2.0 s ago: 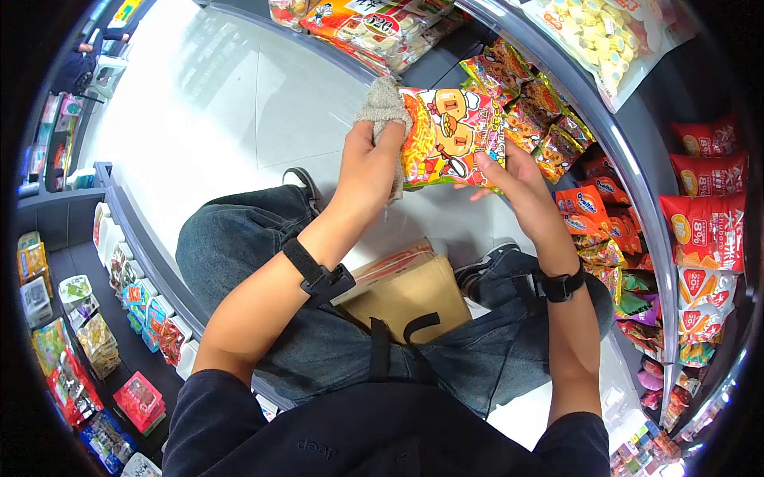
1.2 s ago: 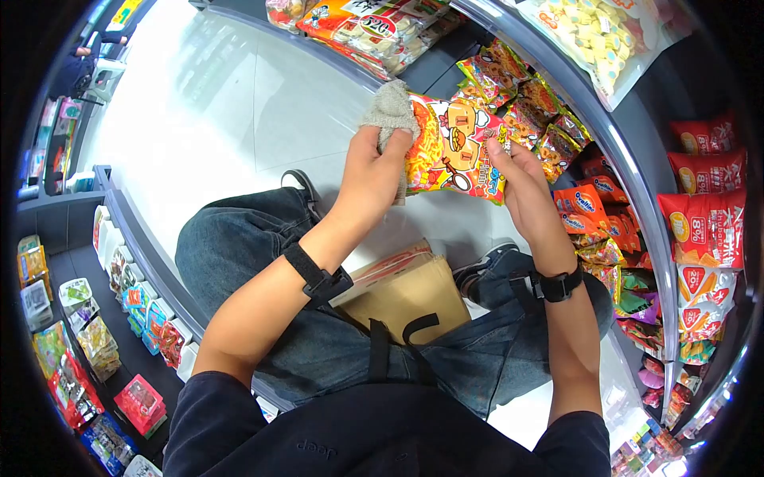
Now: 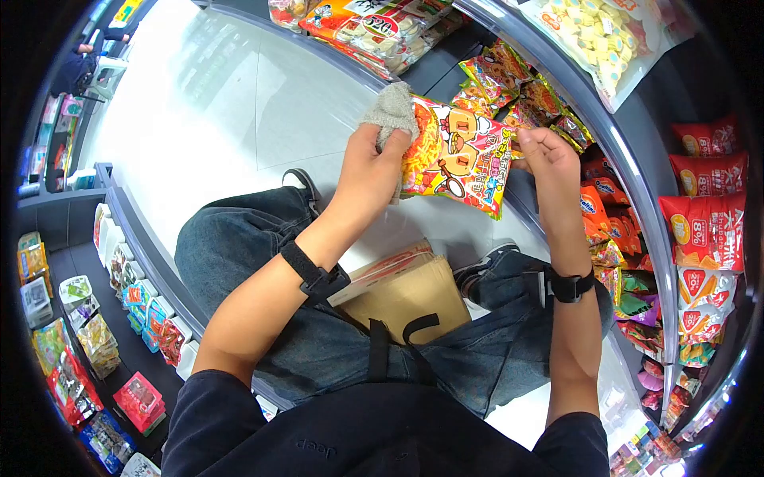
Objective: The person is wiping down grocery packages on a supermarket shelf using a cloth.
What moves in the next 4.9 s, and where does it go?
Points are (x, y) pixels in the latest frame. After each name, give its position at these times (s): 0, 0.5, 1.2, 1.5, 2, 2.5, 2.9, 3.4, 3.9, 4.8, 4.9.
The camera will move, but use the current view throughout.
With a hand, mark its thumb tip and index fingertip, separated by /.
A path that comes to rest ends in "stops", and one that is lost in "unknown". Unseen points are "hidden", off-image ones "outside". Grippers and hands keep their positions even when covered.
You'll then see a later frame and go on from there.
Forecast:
grey cleaning cloth: (393, 113) (382, 111) (390, 112) (391, 114) (391, 116) (368, 125) (424, 121) (402, 119) (425, 140) (384, 130) (390, 134)
colourful cartoon snack bag: (457, 155) (449, 147) (458, 150) (456, 154) (461, 153) (475, 143) (448, 192) (453, 159) (475, 140) (447, 160) (456, 151)
left hand: (404, 132)/(409, 130) (395, 128)/(398, 123) (398, 128)/(398, 128) (399, 130)/(397, 129) (401, 131)/(398, 133) (364, 117)/(370, 123) (440, 159)/(444, 124) (433, 164)/(434, 135) (455, 197)/(458, 157) (413, 150)/(414, 145) (405, 138)/(420, 137)
right hand: (524, 135)/(512, 132) (528, 142)/(505, 150) (510, 148)/(493, 143) (498, 152)/(478, 156) (503, 144)/(489, 146) (515, 128)/(500, 127) (447, 161)/(439, 143) (460, 151)/(452, 149) (495, 125)/(472, 115) (471, 151)/(449, 136) (498, 150)/(473, 127)

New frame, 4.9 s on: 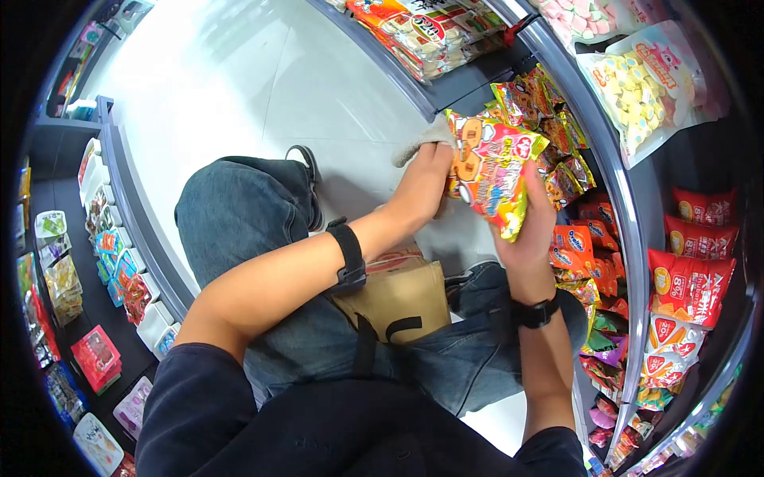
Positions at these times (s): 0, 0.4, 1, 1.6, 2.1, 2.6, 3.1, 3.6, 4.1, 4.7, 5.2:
grey cleaning cloth: (427, 136) (425, 130) (420, 130) (468, 152) (462, 143) (481, 204) (494, 258) (468, 199) (435, 205) (497, 208) (488, 179)
colourful cartoon snack bag: (492, 169) (495, 146) (497, 155) (507, 171) (478, 180) (461, 204) (562, 258) (583, 294) (578, 287) (574, 270) (574, 270)
left hand: (444, 144)/(455, 146) (440, 136)/(440, 123) (412, 101)/(422, 105) (491, 197)/(496, 173) (470, 152)/(477, 159) (489, 192)/(489, 185) (475, 235)/(494, 231) (464, 180)/(481, 171) (435, 167)/(446, 168) (498, 205)/(507, 169) (466, 179)/(470, 163)
right hand: (537, 180)/(517, 153) (547, 150)/(529, 136) (523, 164)/(524, 147) (497, 178)/(496, 162) (486, 187)/(487, 177) (521, 207)/(532, 189) (591, 281)/(596, 276) (599, 310)/(605, 304) (605, 305)/(609, 302) (520, 254)/(531, 228) (513, 181)/(515, 155)

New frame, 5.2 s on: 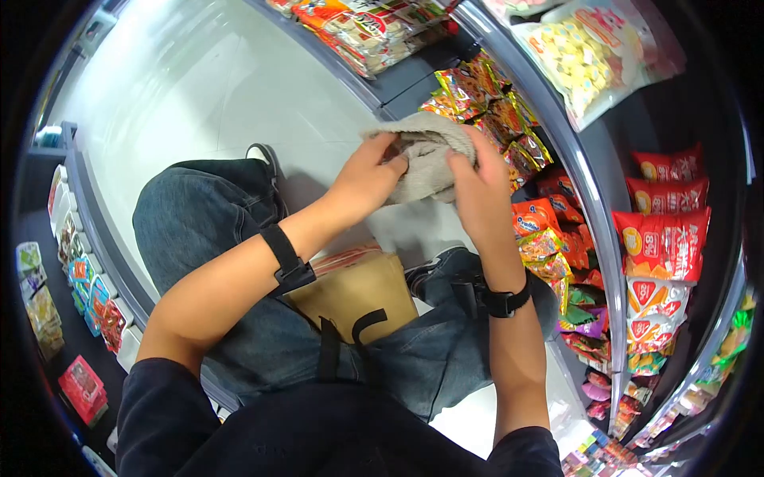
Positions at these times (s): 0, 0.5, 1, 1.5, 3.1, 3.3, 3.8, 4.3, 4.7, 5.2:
grey cleaning cloth: (426, 155) (352, 126) (347, 109) (349, 92) (369, 144) (397, 168) (378, 145) (373, 135) (395, 159) (360, 136)
colourful cartoon snack bag: hidden hidden hidden (467, 87) (447, 165) (442, 143) (425, 123) (411, 119) (436, 127) (395, 153)
left hand: (405, 158)/(409, 144) (368, 105)/(385, 114) (359, 85)/(380, 87) (370, 75)/(387, 78) (414, 151)/(409, 144) (446, 151)/(437, 142) (429, 146)/(437, 135) (385, 110)/(416, 117) (406, 121)/(436, 119) (398, 122)/(417, 122)
right hand: (449, 151)/(451, 127) (381, 173)/(376, 116) (468, 114)/(457, 111) (463, 94)/(465, 101) (469, 159)/(472, 159) (435, 148)/(451, 148) (428, 151)/(430, 134) (407, 169)/(416, 119) (428, 142)/(451, 98) (402, 164)/(412, 116)

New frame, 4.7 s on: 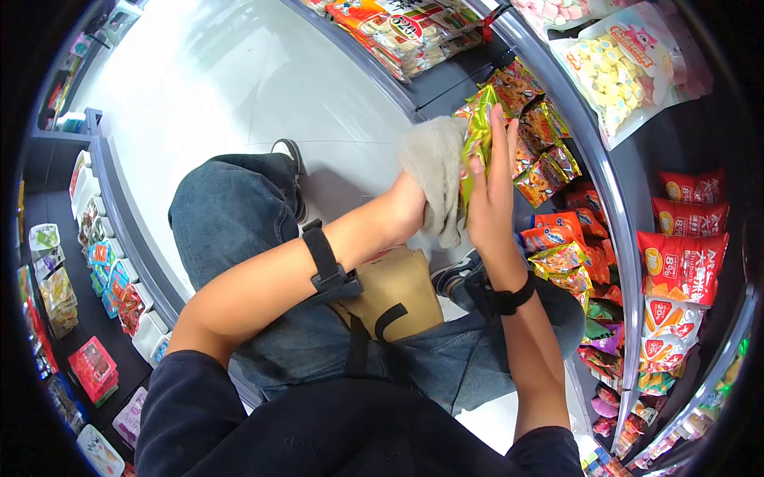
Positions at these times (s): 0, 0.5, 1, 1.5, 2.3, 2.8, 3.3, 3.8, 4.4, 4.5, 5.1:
grey cleaning cloth: (437, 169) (402, 144) (443, 174) (428, 172) (412, 142) (425, 142) (422, 135) (394, 121) (436, 142) (449, 148) (435, 148)
colourful cartoon snack bag: (477, 141) (438, 164) (465, 138) (464, 142) (453, 148) (481, 173) (479, 166) (471, 137) (470, 151) (475, 151) (503, 151)
left hand: (450, 134)/(477, 132) (442, 133)/(458, 133) (467, 149)/(457, 137) (445, 139)/(474, 147) (443, 130)/(460, 132) (451, 170)/(458, 137) (436, 124)/(438, 119) (403, 96)/(410, 92) (466, 139)/(462, 138) (474, 159)/(476, 145) (459, 188)/(478, 159)
right hand: (470, 155)/(494, 113) (446, 177)/(456, 129) (477, 147)/(467, 119) (467, 156)/(484, 112) (444, 173)/(466, 119) (503, 160)/(475, 141) (527, 147)/(479, 128) (492, 158)/(491, 138) (451, 166)/(460, 138) (443, 165)/(462, 133) (510, 157)/(520, 129)

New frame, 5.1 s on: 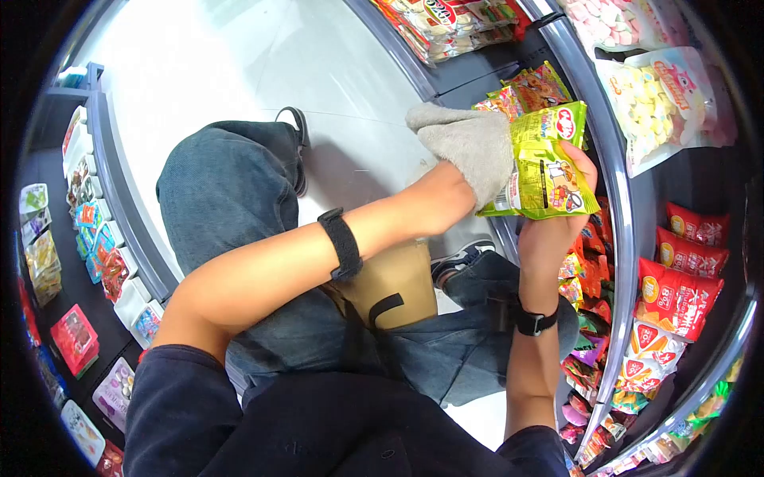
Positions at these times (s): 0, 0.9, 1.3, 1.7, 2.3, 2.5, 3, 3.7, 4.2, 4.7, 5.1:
grey cleaning cloth: (470, 145) (479, 158) (476, 148) (443, 147) (483, 142) (480, 154) (477, 190) (478, 189) (488, 187) (481, 168) (425, 135)
colourful cartoon snack bag: (541, 163) (547, 159) (525, 169) (473, 174) (510, 185) (511, 193) (558, 254) (563, 293) hidden hidden hidden
left hand: (490, 192)/(511, 165) (492, 208)/(517, 184) (489, 187)/(509, 162) (485, 173)/(491, 159) (500, 151)/(501, 148) (494, 161)/(492, 149) (486, 170)/(489, 172) (481, 172)/(484, 164) (493, 169)/(500, 165) (483, 162)/(499, 173) (452, 146)/(454, 146)
right hand: (547, 171)/(561, 144) (574, 174)/(536, 139) (550, 173)/(506, 136) (470, 201)/(502, 126) (507, 229)/(562, 173) (520, 235)/(555, 196) (574, 271)/(580, 264) (583, 291)/(590, 279) (572, 253)/(574, 240) (533, 157)/(531, 147) (500, 128)/(510, 115)

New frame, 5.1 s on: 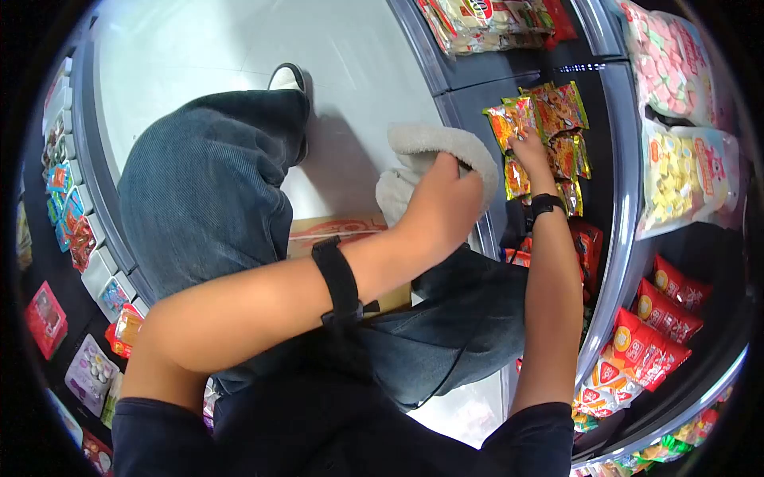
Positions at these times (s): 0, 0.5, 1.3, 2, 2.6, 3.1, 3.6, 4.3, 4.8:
grey cleaning cloth: (442, 153) (462, 148) (494, 161) (524, 160) (480, 143) (480, 144) (500, 157) (481, 180) (482, 160)
colourful cartoon snack bag: (512, 120) (516, 122) (543, 194) (515, 188) (492, 184) (483, 183) (546, 172) (532, 182) (527, 181)
left hand: (472, 176)/(471, 172) (482, 164)/(491, 157) (511, 131)/(533, 130) (531, 225)/(540, 191) (509, 176)/(499, 154) (499, 159)/(490, 146) (506, 227)/(514, 184) (528, 162)/(508, 137) (517, 133)/(502, 126)
right hand: (510, 140)/(522, 128) (506, 135)/(524, 121) (537, 244)/(537, 203) (544, 197)/(521, 163) (481, 212)/(486, 189) (488, 215)/(489, 200) (535, 202)/(535, 180) (541, 217)/(546, 182) (552, 201)/(547, 180)

